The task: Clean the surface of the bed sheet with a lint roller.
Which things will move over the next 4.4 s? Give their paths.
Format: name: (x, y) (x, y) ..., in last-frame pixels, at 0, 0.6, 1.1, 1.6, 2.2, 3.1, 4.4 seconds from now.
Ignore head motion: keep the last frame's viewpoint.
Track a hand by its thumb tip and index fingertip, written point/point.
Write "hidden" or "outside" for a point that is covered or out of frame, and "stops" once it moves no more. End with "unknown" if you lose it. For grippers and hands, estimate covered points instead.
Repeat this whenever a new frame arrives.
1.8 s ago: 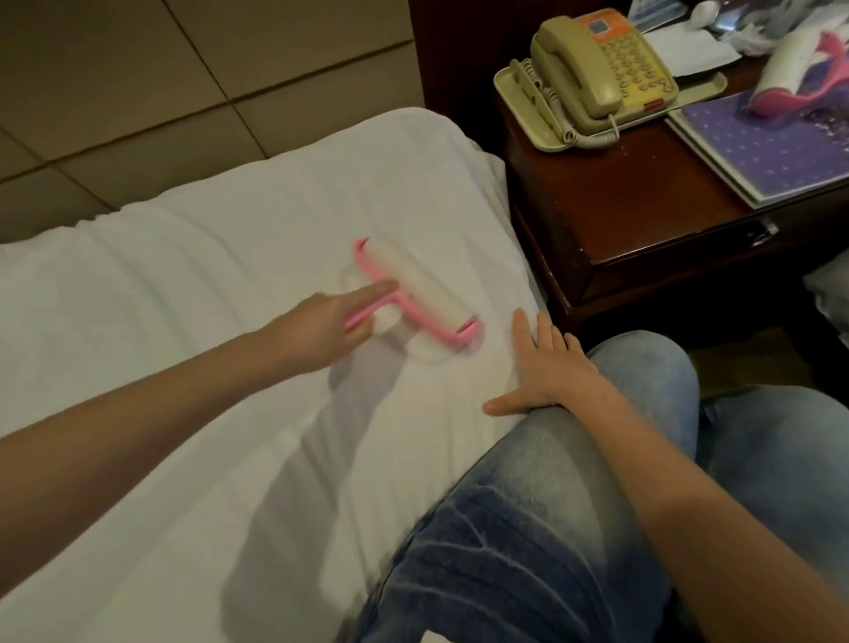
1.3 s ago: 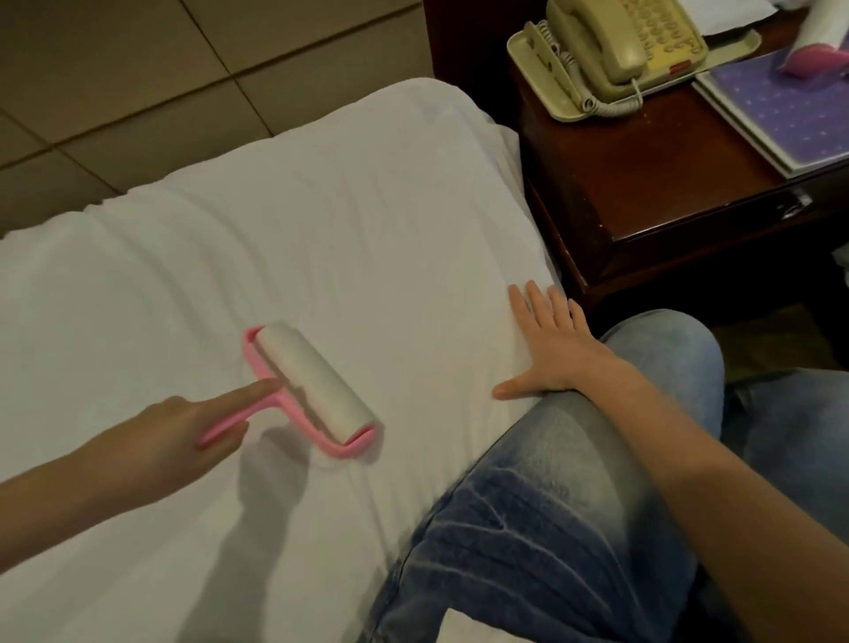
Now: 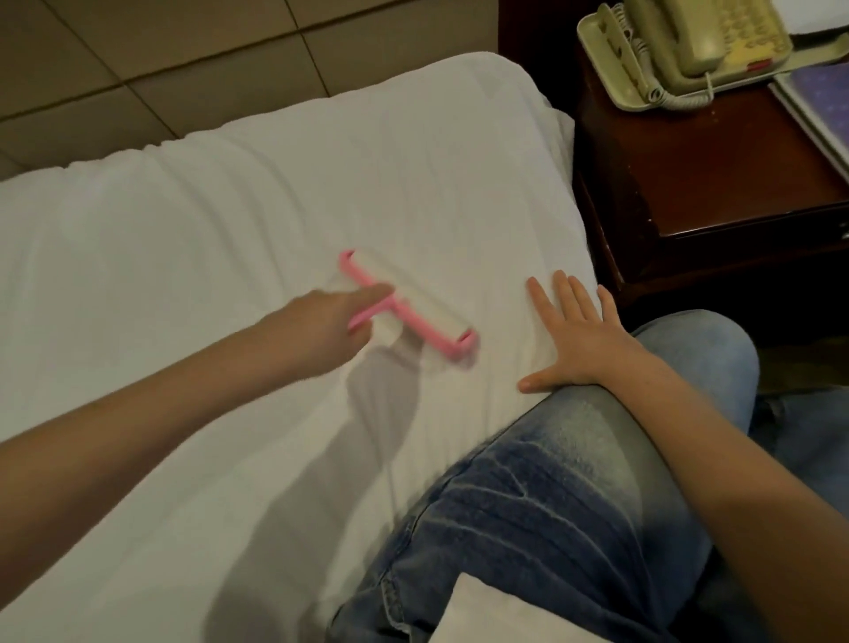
wide pink lint roller: (406, 302) (292, 343) (299, 358) (323, 277) (338, 194) (342, 302) (290, 231)
left hand: (368, 316)/(392, 277) (278, 384)/(281, 336) (288, 392)/(292, 348) (315, 294)/(315, 266) (341, 217)/(335, 192) (340, 347)/(331, 298) (292, 274)/(284, 230)
right hand: (513, 385)/(532, 274) (405, 356)/(428, 256) (409, 347)/(427, 266) (412, 349)/(429, 266) (416, 355)/(436, 269) (415, 347)/(439, 263) (388, 217)/(396, 190)

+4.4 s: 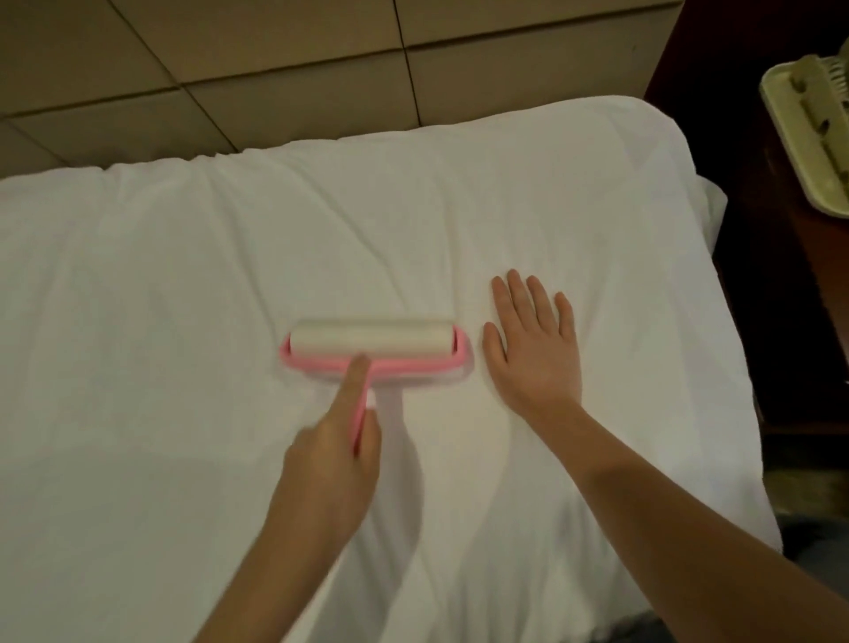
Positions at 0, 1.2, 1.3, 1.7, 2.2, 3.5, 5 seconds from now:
wide pink lint roller: (374, 346) (390, 234) (370, 243) (362, 124) (369, 134) (385, 244) (439, 394)
left hand: (371, 409)/(366, 343) (382, 275)/(383, 226) (355, 286)/(355, 235) (360, 148)/(358, 126) (373, 156)/(363, 124) (392, 317)/(380, 240) (432, 497)/(422, 405)
right hand: (494, 324)/(501, 276) (493, 306)/(499, 258) (496, 251)/(512, 215) (484, 217)/(499, 178) (482, 211)/(494, 176) (532, 389)/(537, 323) (584, 431)/(606, 374)

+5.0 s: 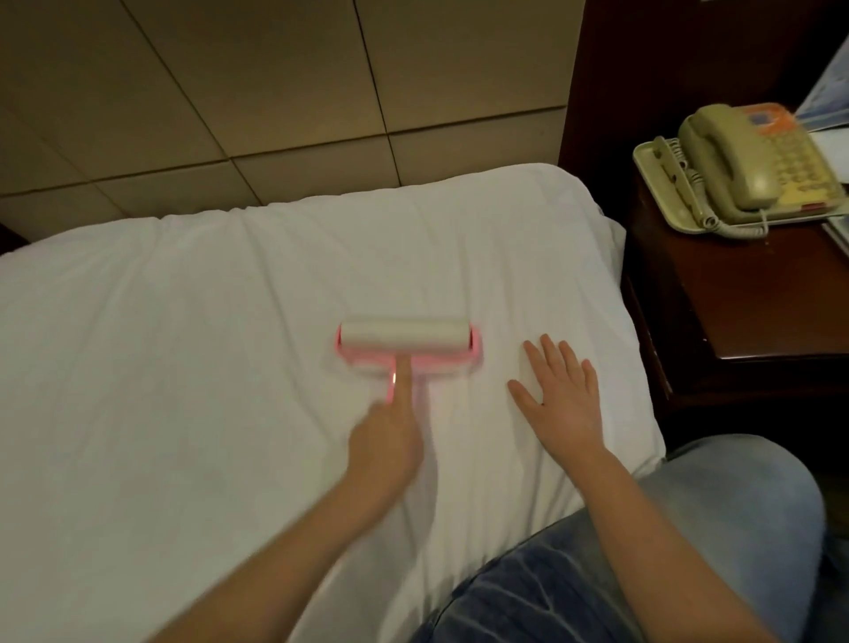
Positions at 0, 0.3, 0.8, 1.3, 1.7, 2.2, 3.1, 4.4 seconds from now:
wide pink lint roller: (406, 342) (407, 342) (411, 437) (466, 345) (479, 349) (521, 419) (510, 475) (512, 577)
left hand: (401, 421)/(393, 349) (404, 416)/(397, 344) (409, 533)/(376, 449) (446, 411)/(461, 339) (473, 414)/(467, 348) (518, 542)/(509, 422) (483, 570)/(481, 479) outside/(495, 532)
right hand: (514, 374)/(529, 336) (515, 377)/(529, 336) (524, 375)/(537, 335) (548, 379)/(578, 340) (564, 401)/(602, 359) (612, 467)/(634, 426) (600, 499)/(632, 448) outside/(644, 500)

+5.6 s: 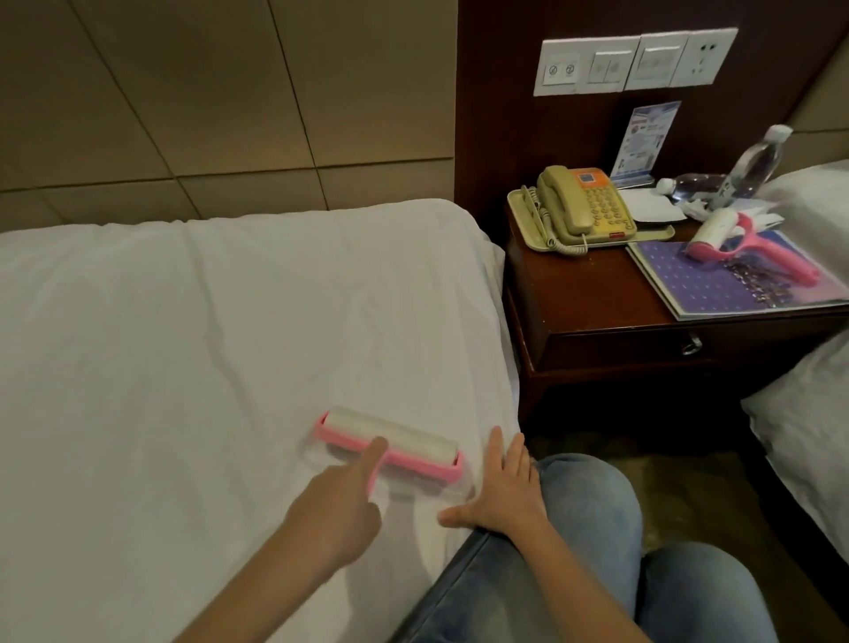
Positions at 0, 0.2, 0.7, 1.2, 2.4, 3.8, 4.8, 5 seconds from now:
wide pink lint roller: (389, 443) (423, 345) (357, 475) (351, 490) (259, 463) (293, 390) (310, 394) (322, 365)
left hand: (372, 495)/(386, 424) (411, 392)/(416, 342) (307, 548)/(338, 463) (295, 567)/(330, 481) (246, 535)/(233, 461) (290, 443)/(286, 386) (297, 454)/(298, 392) (316, 415)/(315, 360)
right hand: (436, 511)/(502, 422) (435, 508)/(498, 422) (432, 514)/(493, 423) (427, 536)/(481, 426) (322, 596)/(362, 459) (342, 565)/(386, 450) (343, 537)/(393, 439) (350, 529)/(397, 439)

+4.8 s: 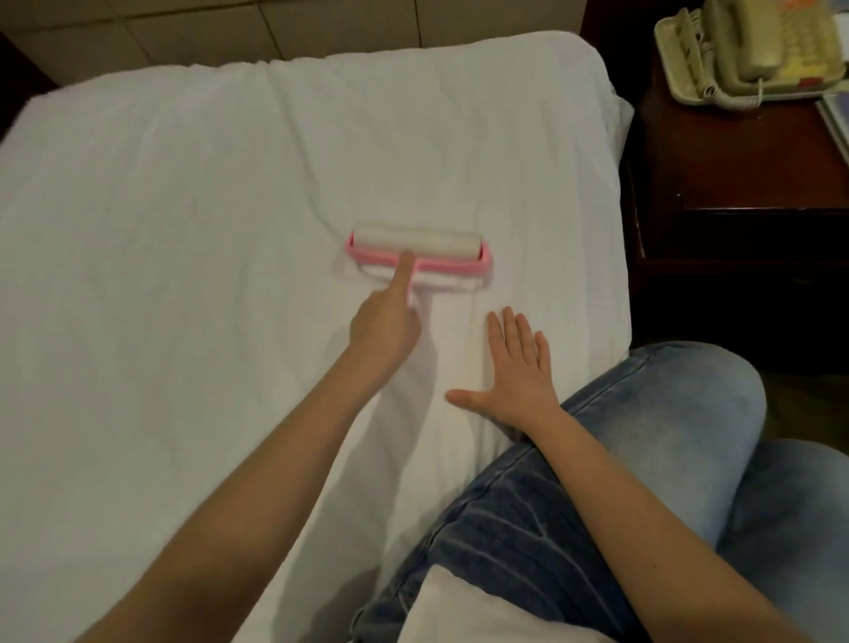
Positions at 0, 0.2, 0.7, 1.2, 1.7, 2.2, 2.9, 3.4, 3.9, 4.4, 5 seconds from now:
wide pink lint roller: (417, 249) (428, 220) (432, 194) (418, 226) (418, 239) (423, 224) (433, 209) (414, 256) (415, 248) (405, 256) (396, 270)
left hand: (403, 306)/(404, 246) (422, 271)/(421, 216) (415, 249)/(420, 193) (396, 283)/(402, 224) (405, 294)/(404, 234) (412, 282)/(414, 220) (417, 266)/(417, 203) (391, 321)/(391, 251) (390, 309)/(399, 243) (376, 309)/(394, 249) (366, 330)/(379, 265)
right hand: (443, 386)/(495, 306) (450, 380)/(499, 306) (491, 316)/(518, 269) (502, 307)/(519, 280) (510, 263)/(518, 228) (518, 220)/(523, 189) (525, 224)/(535, 193) (519, 266)/(538, 239) (480, 339)/(506, 294) (446, 417)/(482, 319) (451, 410)/(491, 315)

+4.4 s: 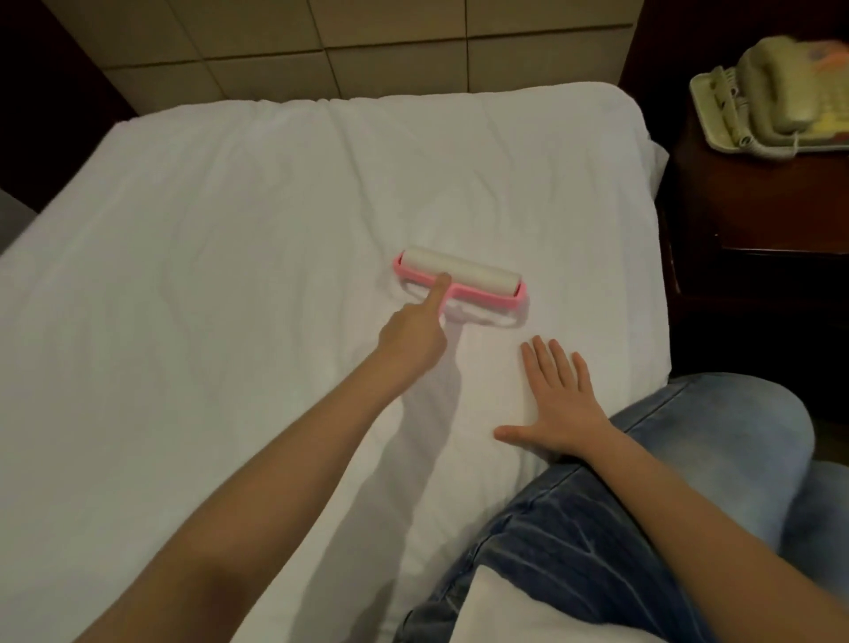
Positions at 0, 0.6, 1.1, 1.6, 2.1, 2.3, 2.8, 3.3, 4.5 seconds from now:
wide pink lint roller: (459, 277) (449, 290) (392, 419) (309, 447) (351, 367) (344, 434) (366, 418) (412, 254) (432, 243)
left hand: (428, 325)/(448, 270) (418, 344)/(434, 285) (346, 484)/(366, 402) (267, 524)/(262, 435) (331, 439)/(333, 365) (333, 521)/(321, 433) (342, 493)/(349, 410) (416, 304)/(409, 254) (430, 287)/(422, 239)
right hand: (494, 430)/(527, 340) (498, 424)/(535, 337) (490, 420)/(527, 337) (481, 449)/(502, 345) (464, 455)/(477, 351) (454, 435)/(469, 347) (470, 407)/(491, 339) (468, 428)/(495, 340) (470, 423)/(506, 337)

